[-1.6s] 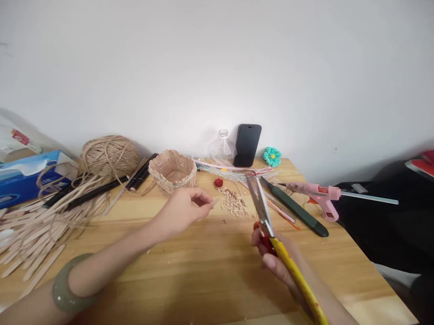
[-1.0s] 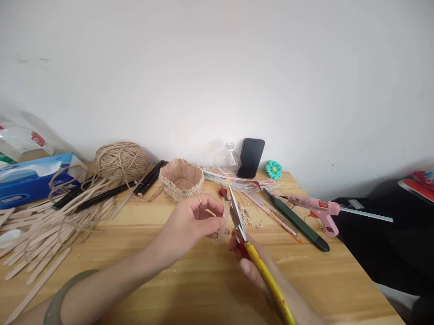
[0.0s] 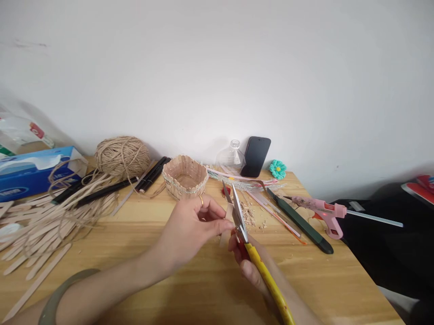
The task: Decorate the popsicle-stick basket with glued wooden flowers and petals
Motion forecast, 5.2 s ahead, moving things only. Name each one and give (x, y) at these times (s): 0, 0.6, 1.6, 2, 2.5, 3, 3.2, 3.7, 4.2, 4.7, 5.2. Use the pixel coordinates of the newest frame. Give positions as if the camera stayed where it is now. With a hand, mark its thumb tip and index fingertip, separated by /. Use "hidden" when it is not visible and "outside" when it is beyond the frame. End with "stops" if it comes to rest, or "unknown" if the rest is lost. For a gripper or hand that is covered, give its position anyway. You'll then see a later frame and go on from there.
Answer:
scissors with red and yellow handles: (246, 244) (243, 244) (252, 250) (256, 253) (265, 254) (250, 252) (250, 252) (252, 254) (256, 255) (258, 256) (266, 252)
short wooden popsicle stick: (227, 225) (228, 228) (224, 233) (220, 232) (217, 228) (225, 230) (225, 231) (224, 232) (220, 235) (220, 236) (225, 224)
left hand: (234, 223)/(224, 221) (238, 225)/(225, 222) (235, 230)/(224, 224) (230, 229)/(221, 224) (227, 227)/(220, 222) (233, 233)/(222, 229) (235, 232)/(222, 227) (232, 232)/(220, 231) (230, 232)/(221, 229) (230, 234)/(221, 229) (229, 229)/(223, 224)
right hand: (238, 260)/(230, 254) (237, 261)/(229, 256) (244, 267)/(253, 271) (249, 273)/(263, 279) (264, 274)/(263, 279) (250, 272)/(242, 275) (246, 270)/(240, 271) (247, 272)/(253, 277) (250, 274)/(254, 277) (252, 279)/(263, 279) (265, 273)/(270, 283)

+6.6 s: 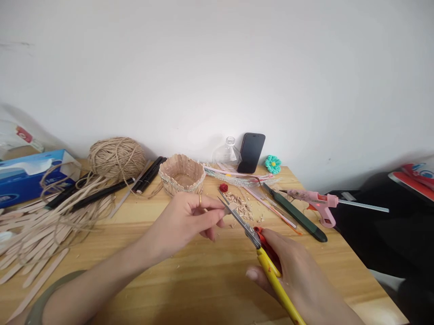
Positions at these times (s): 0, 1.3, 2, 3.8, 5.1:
scissors with red and yellow handles: (260, 250) (264, 262) (263, 263) hidden (285, 262)
short wooden popsicle stick: (220, 215) (223, 232) (224, 239) (212, 258) (217, 223)
left hand: (222, 215)/(224, 225) (231, 223)/(228, 241) (232, 231)/(227, 252) (226, 249)/(218, 264) (226, 192)/(221, 195)
right hand: (239, 262)/(265, 263) (242, 275)/(275, 285) (249, 268)/(273, 286) unknown

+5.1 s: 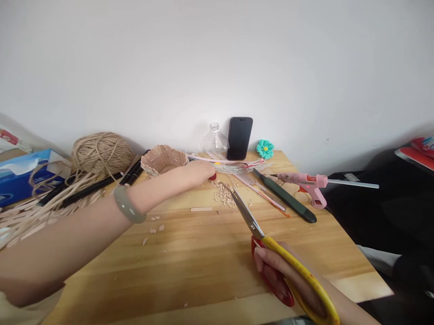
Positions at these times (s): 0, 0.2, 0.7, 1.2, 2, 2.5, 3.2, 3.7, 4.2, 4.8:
scissors with red and yellow handles: (264, 241) (266, 241) (264, 242) (264, 223) (252, 216) (241, 220) (235, 213) (223, 233) (219, 229) (221, 230)
small wooden petal piece: hidden hidden hidden hidden (215, 217) (214, 227) (200, 211) (193, 194) stops
left hand: (213, 179)/(208, 183) (211, 178)/(207, 183) (212, 181)/(211, 182) (213, 187)/(214, 182) (202, 233)/(213, 226) (201, 238)/(213, 236) (201, 210)/(200, 215) (195, 192)/(194, 199) (194, 194)/(193, 202) (196, 195)/(195, 203)
right hand: (254, 244)/(260, 269) (255, 245)/(261, 271) (253, 246)/(259, 273) (254, 225)/(257, 251) (228, 238)/(228, 231) (211, 233)/(222, 231) (212, 225)/(223, 232) (204, 247)/(215, 246) (199, 240)/(216, 247) (202, 242)/(217, 249)

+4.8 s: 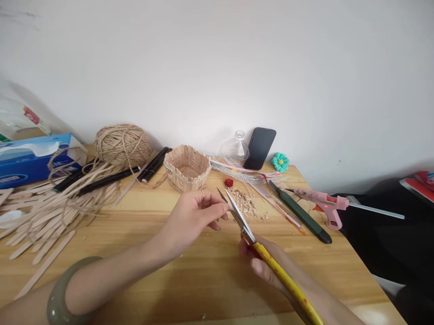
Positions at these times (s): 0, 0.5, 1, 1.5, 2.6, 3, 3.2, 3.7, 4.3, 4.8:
scissors with red and yellow handles: (256, 245) (255, 244) (255, 244) (255, 243) (255, 246) (254, 245) (255, 245) (255, 247) (262, 230) (256, 217)
small wooden petal piece: (230, 207) (228, 207) (227, 206) (228, 205) (229, 209) (229, 210) (229, 210) (228, 210) (227, 211) (164, 247)
left hand: (231, 204)/(229, 213) (230, 205)/(228, 212) (229, 206)/(228, 214) (229, 203)/(228, 212) (229, 209)/(229, 212) (228, 210)/(229, 213) (228, 211)/(228, 214) (229, 210)/(229, 214) (224, 212)/(224, 215) (153, 251)/(164, 251)
right hand: (245, 258)/(245, 264) (244, 253)/(256, 266) (242, 256)/(262, 265) (247, 259)/(243, 255) (245, 259)/(257, 269) (242, 258)/(259, 268) (241, 255)/(259, 268) (235, 259)/(262, 269) (252, 235)/(267, 242) (259, 232)/(262, 220)

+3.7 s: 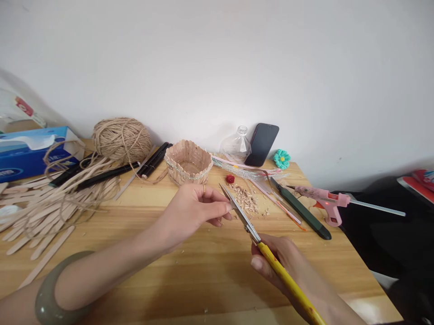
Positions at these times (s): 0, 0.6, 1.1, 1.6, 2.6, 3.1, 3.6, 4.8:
scissors with red and yellow handles: (260, 244) (264, 226) (257, 213) (252, 213) (237, 212) stops
small wooden petal piece: (232, 206) (231, 207) (165, 243) (154, 235) (163, 236) (163, 238) (164, 242) (161, 243)
left hand: (232, 207)/(232, 210) (228, 208)/(228, 212) (155, 246)/(166, 247) (149, 234)/(156, 237) (161, 232)/(164, 236) (161, 235)/(164, 238) (161, 239)/(160, 244) (161, 239)/(165, 245)
right hand: (239, 256)/(265, 265) (254, 231)/(269, 239) (260, 228)/(263, 216) unknown

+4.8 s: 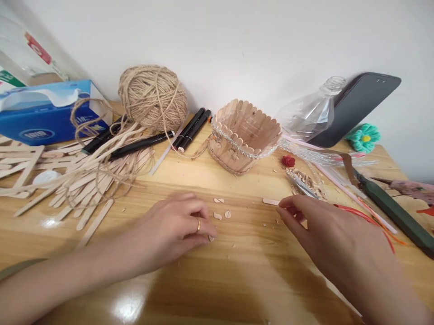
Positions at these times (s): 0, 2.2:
right hand: (289, 207)/(293, 219) outside

